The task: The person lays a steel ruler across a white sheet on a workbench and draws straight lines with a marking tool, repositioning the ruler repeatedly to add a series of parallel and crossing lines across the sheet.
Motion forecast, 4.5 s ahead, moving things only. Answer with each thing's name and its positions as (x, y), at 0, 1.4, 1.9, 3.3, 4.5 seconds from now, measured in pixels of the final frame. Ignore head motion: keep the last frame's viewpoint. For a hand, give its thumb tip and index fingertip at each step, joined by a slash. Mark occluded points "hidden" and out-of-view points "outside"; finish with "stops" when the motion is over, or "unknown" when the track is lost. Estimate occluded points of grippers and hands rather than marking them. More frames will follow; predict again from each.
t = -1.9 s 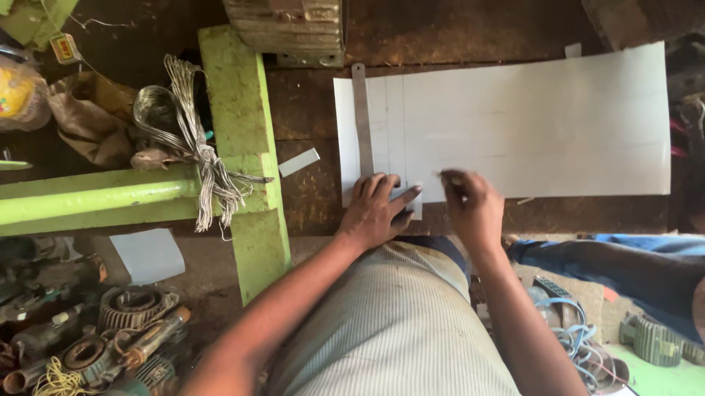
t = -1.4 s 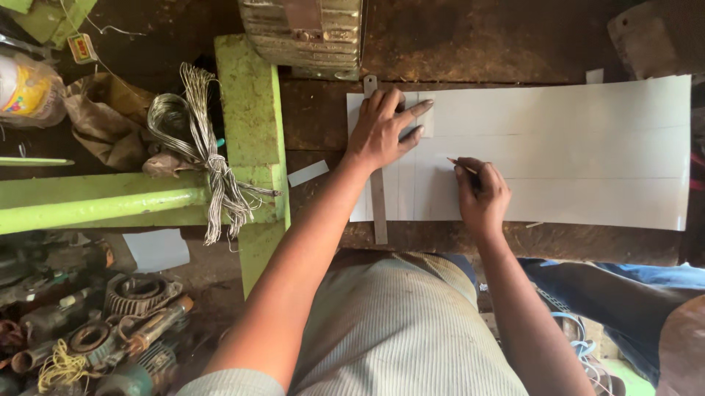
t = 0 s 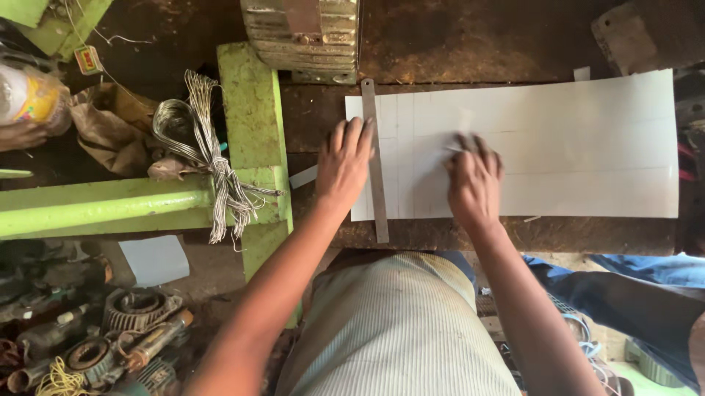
steel ruler: (376, 161) (423, 152) (424, 152) (426, 148) (394, 153)
small white template strip: (465, 126) (503, 140) (503, 140) (503, 140) (439, 219)
short pencil: (454, 151) (444, 208) (445, 208) (444, 188) (477, 226)
left hand: (375, 155)/(371, 123) (417, 179)/(415, 109) (415, 194)/(417, 111) (415, 188)/(422, 112) (437, 227)/(437, 202)
right hand: (448, 168)/(454, 165) (429, 223)/(457, 203) (427, 225)/(457, 202) (440, 193)/(440, 194) (481, 233)/(481, 223)

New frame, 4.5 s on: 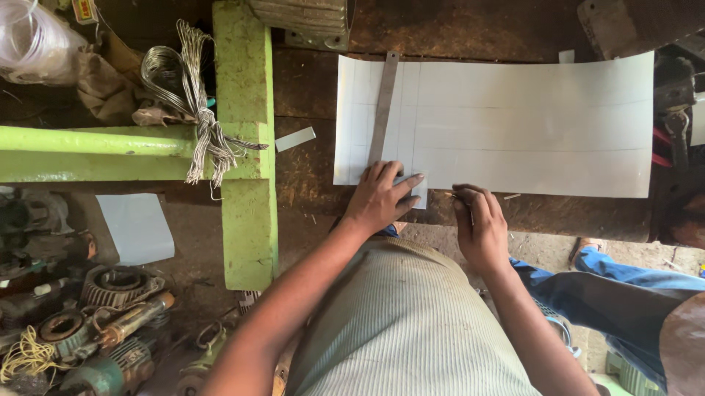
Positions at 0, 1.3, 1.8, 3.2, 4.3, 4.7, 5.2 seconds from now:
steel ruler: (380, 130) (380, 130) (380, 130) (380, 130) (413, 137) (418, 130) (418, 128)
small white template strip: (420, 192) (418, 193) (425, 102) (432, 87) (503, 119) stops
short pencil: (455, 196) (433, 190) (451, 162) hidden hidden (439, 184) (439, 184)
left hand: (418, 201)/(419, 176) (415, 203)/(418, 178) (421, 112)/(427, 85) (422, 95)/(427, 70) (416, 151)/(415, 85) (414, 155)/(421, 76) (411, 160)/(421, 76)
right hand: (459, 203)/(459, 194) (432, 199)/(430, 191) (453, 166)/(454, 158) (447, 80)/(445, 71) (421, 201)/(453, 182) stops

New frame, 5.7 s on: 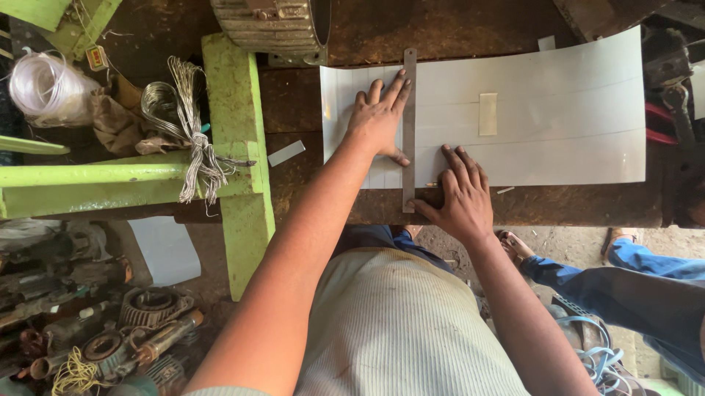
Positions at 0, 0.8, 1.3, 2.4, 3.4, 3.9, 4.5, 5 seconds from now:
steel ruler: (409, 131) (410, 131) (408, 130) (409, 129) (410, 128) (405, 132) (350, 139) (350, 139)
small white template strip: (488, 114) (488, 114) (488, 114) (488, 114) (488, 114) (489, 110) (428, 183) (430, 186)
short pencil: (433, 184) (433, 186) (433, 184) (446, 165) (422, 67) (474, 143) (470, 183) (465, 219)
left hand: (400, 170)/(404, 80) (400, 171)/(404, 81) (399, 170)/(404, 81) (404, 172)/(406, 82) (402, 175)/(406, 97) (400, 171)/(406, 83) (412, 198)/(410, 184) (425, 195)/(428, 171)
right hand: (416, 202)/(445, 180) (415, 203)/(446, 180) (413, 205)/(446, 179) (448, 171)/(452, 166) (426, 76)/(426, 73) (471, 142)/(475, 134) (428, 218)/(433, 210) (462, 224)/(467, 213)

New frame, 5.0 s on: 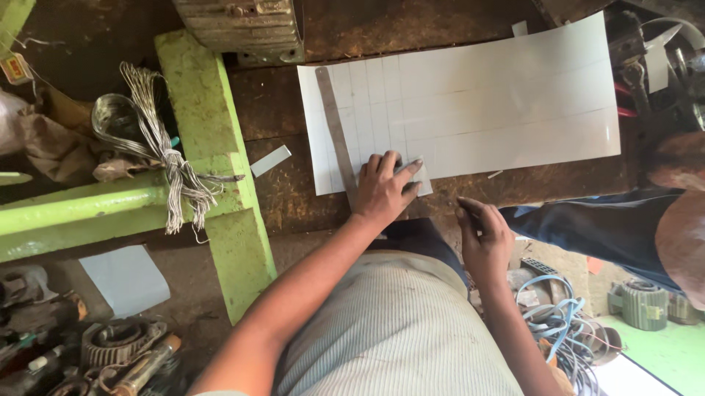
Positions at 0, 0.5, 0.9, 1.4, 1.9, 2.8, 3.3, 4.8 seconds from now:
steel ruler: (338, 141) (338, 141) (338, 141) (338, 141) (338, 141) (338, 141) (338, 141) (393, 141)
small white template strip: (422, 177) (419, 186) (418, 186) (418, 186) (419, 166) (408, 76) (410, 76) (441, 87)
short pencil: (463, 207) (464, 197) (453, 192) (430, 178) (449, 155) (447, 147) (419, 66) hidden
large white sheet: (460, 111) (460, 111) (460, 111) (460, 111) (460, 111) (460, 111) (460, 111) (444, 120)
left hand: (418, 187)/(418, 163) (413, 193)/(418, 171) (413, 194)/(418, 172) (409, 200)/(418, 173) (418, 176)/(417, 150) (402, 93)/(408, 60) (400, 98)/(408, 60) (398, 149)/(389, 96)
right hand: (460, 212)/(463, 201) (461, 200)/(465, 190) (450, 196)/(450, 185) (431, 185)/(432, 174) (447, 159)/(448, 151) (446, 149)/(448, 142) (423, 70)/(419, 64) (416, 176)/(432, 166)

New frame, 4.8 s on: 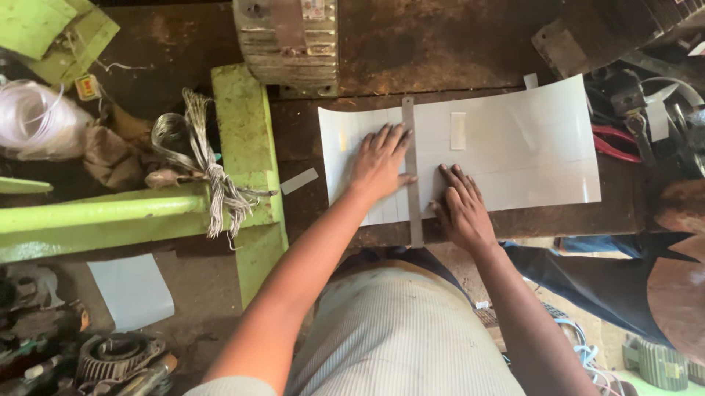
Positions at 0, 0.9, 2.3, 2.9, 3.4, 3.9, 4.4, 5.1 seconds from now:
steel ruler: (412, 172) (418, 163) (414, 161) (413, 160) (364, 159) stops
small white template strip: (458, 131) (458, 131) (458, 131) (455, 130) (433, 212) (433, 215) (434, 204) (431, 220)
short pencil: hidden (437, 210) (420, 119) (457, 139) (463, 181) (469, 224) (468, 225) (473, 231)
left hand: (415, 180)/(409, 132) (408, 190)/(400, 119) (408, 202)/(401, 129) (407, 200)/(402, 126) (417, 213)/(419, 203) (431, 223)/(429, 202) (435, 219)/(431, 192) (429, 233)/(427, 209)
right hand: (431, 206)/(447, 198) (425, 229)/(450, 205) (423, 126)/(421, 122) (461, 143)/(461, 129) (438, 242)/(438, 233) (475, 230)/(473, 222) (472, 231)/(472, 222) (472, 235)/(472, 223)

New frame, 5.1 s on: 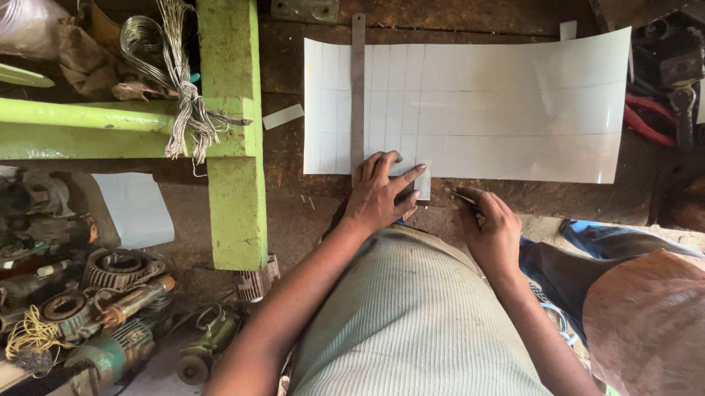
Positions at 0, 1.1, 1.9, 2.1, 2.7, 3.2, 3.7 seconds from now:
steel ruler: (358, 101) (358, 101) (358, 101) (358, 101) (358, 101) (358, 103) (425, 107)
small white template strip: (423, 180) (421, 184) (431, 77) (431, 77) (433, 79) (472, 101) (496, 97)
short pencil: (463, 197) (440, 178) (465, 129) (463, 129) (449, 60) (446, 113) (444, 175)
left hand: (418, 194)/(421, 168) (417, 198)/(421, 170) (423, 90)/(431, 56) (423, 90)/(432, 55) (420, 95)/(432, 57) (361, 86)/(376, 59) (425, 125)/(424, 72)
right hand: (461, 202)/(463, 189) (439, 184)/(437, 177) (465, 132)/(468, 128) (462, 131)/(468, 127) (451, 68)/(447, 58) (447, 115)/(453, 111) (428, 188)/(459, 173)

